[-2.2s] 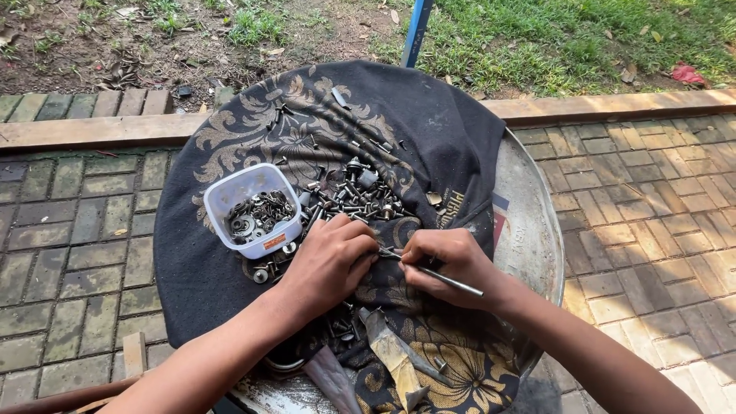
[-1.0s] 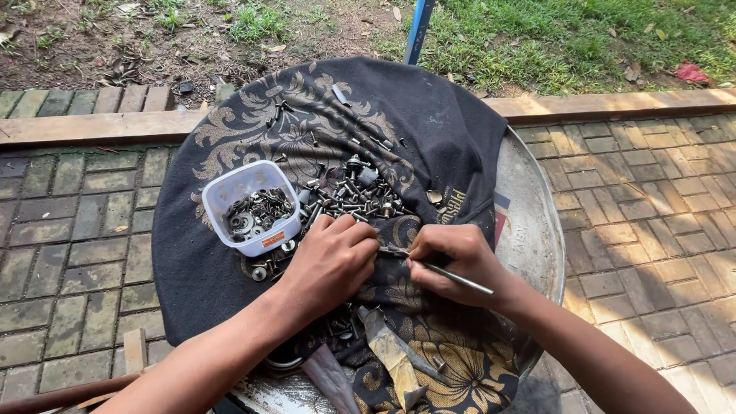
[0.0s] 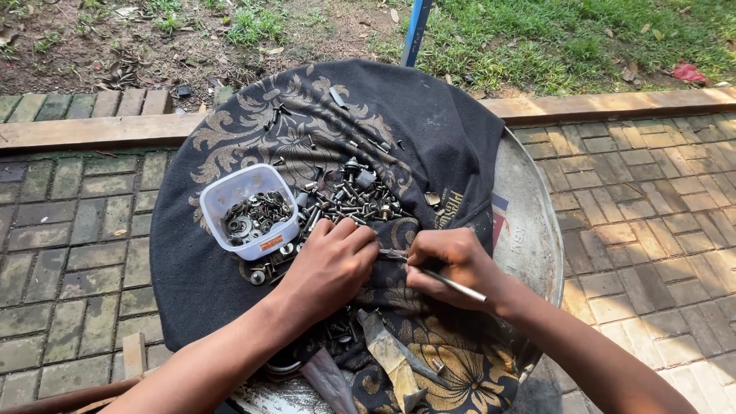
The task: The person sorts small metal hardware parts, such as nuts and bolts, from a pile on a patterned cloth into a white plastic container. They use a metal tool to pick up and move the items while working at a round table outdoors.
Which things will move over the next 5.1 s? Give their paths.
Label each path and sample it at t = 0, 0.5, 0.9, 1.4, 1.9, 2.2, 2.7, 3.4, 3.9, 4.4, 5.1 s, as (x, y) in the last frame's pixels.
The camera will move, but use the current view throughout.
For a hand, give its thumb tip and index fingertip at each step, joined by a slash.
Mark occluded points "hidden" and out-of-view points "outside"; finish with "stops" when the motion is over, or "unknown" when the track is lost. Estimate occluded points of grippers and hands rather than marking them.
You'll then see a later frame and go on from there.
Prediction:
thin metal rod tool: (438, 278) (441, 278) (444, 263) (440, 266) (444, 263) (446, 264) (439, 270) (435, 278) (432, 285) stops
right hand: (403, 266)/(418, 270) (402, 270)/(417, 270) (410, 256)/(420, 260) (405, 246)/(428, 265) (406, 243)/(434, 265) (409, 242)/(435, 263) (403, 251)/(430, 269) (396, 264)/(424, 278) (393, 270)/(420, 284) (397, 268)/(425, 281) (395, 278)/(420, 289)

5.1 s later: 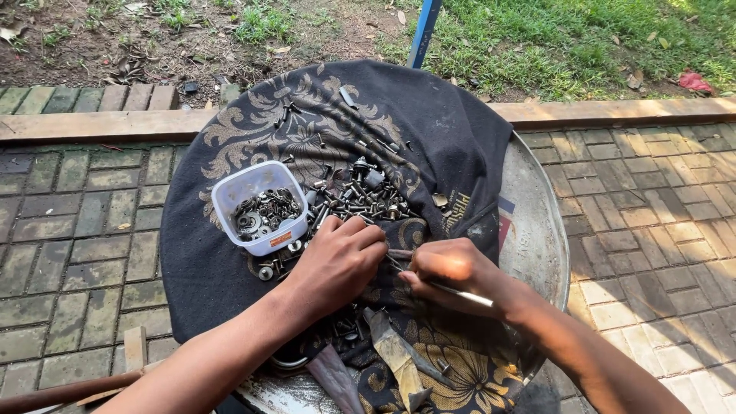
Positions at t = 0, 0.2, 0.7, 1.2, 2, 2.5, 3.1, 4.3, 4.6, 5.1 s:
thin metal rod tool: (442, 286) (440, 282) (442, 284) (443, 276) (441, 280) (439, 286) (440, 284) (452, 270) (447, 272) (443, 277)
right hand: (404, 276)/(428, 287) (404, 272)/(430, 285) (404, 274)/(433, 285) (407, 263)/(430, 275) (407, 270)/(424, 274) (404, 280)/(421, 286) (407, 276)/(426, 283) (414, 252)/(432, 264) (409, 256)/(427, 266) (409, 264)/(425, 272)

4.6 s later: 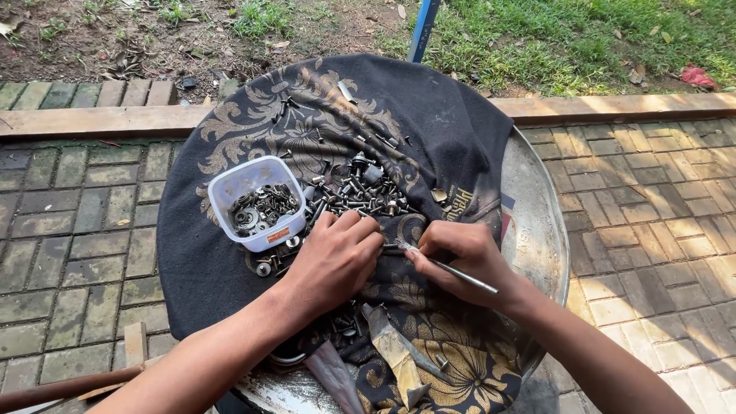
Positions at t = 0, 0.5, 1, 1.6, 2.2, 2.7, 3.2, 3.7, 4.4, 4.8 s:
thin metal rod tool: (447, 268) (443, 273) (446, 272) (441, 276) (438, 272) (438, 275) (443, 285) (444, 275) stops
right hand: (409, 252)/(426, 262) (409, 260)/(425, 268) (408, 262)/(423, 266) (407, 267)/(418, 273) (405, 260)/(415, 264) (405, 267)/(418, 270) (406, 270)/(424, 278) (408, 263)/(425, 271) (407, 261)/(424, 265) (408, 266)/(419, 268)

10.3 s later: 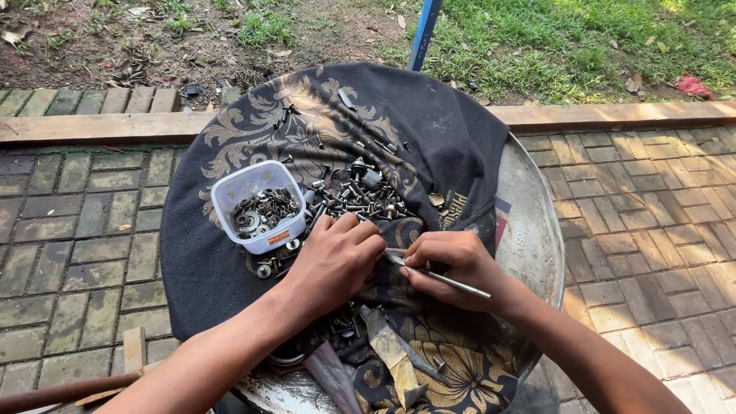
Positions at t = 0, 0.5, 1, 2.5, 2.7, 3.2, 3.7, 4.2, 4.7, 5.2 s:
left hand: (379, 251)/(370, 256) (381, 250)/(369, 255) (380, 250)/(369, 255) (374, 271)/(369, 267) (375, 269)/(369, 268) (375, 270)/(370, 268) (375, 270)/(370, 269) (377, 265)/(364, 270) stops

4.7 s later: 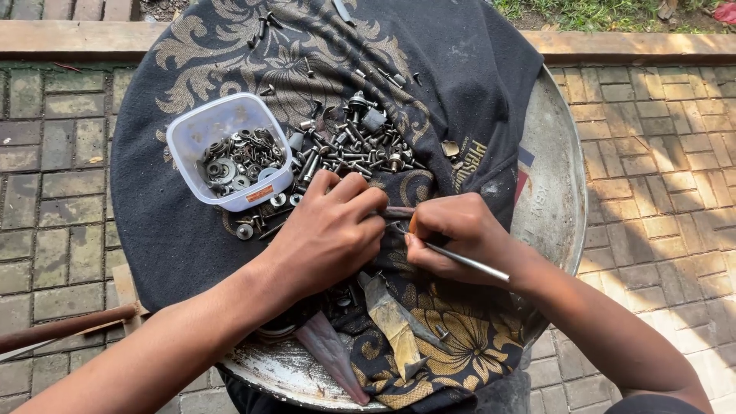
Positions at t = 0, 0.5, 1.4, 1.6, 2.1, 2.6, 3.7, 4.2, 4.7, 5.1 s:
left hand: (380, 226)/(364, 234) (378, 226)/(367, 235) (383, 224)/(380, 220) (384, 226)/(378, 219) (382, 226)/(377, 223) (381, 228)/(376, 221) (384, 227)/(384, 217) (380, 222)/(390, 211) stops
right hand: (403, 232)/(435, 248) (403, 235)/(433, 249) (402, 233)/(430, 249) (404, 234)/(430, 244) (397, 244)/(427, 256) (397, 247)/(425, 256) (405, 227)/(435, 242) (400, 235)/(432, 248) (401, 238)/(433, 249) (403, 231)/(433, 245)

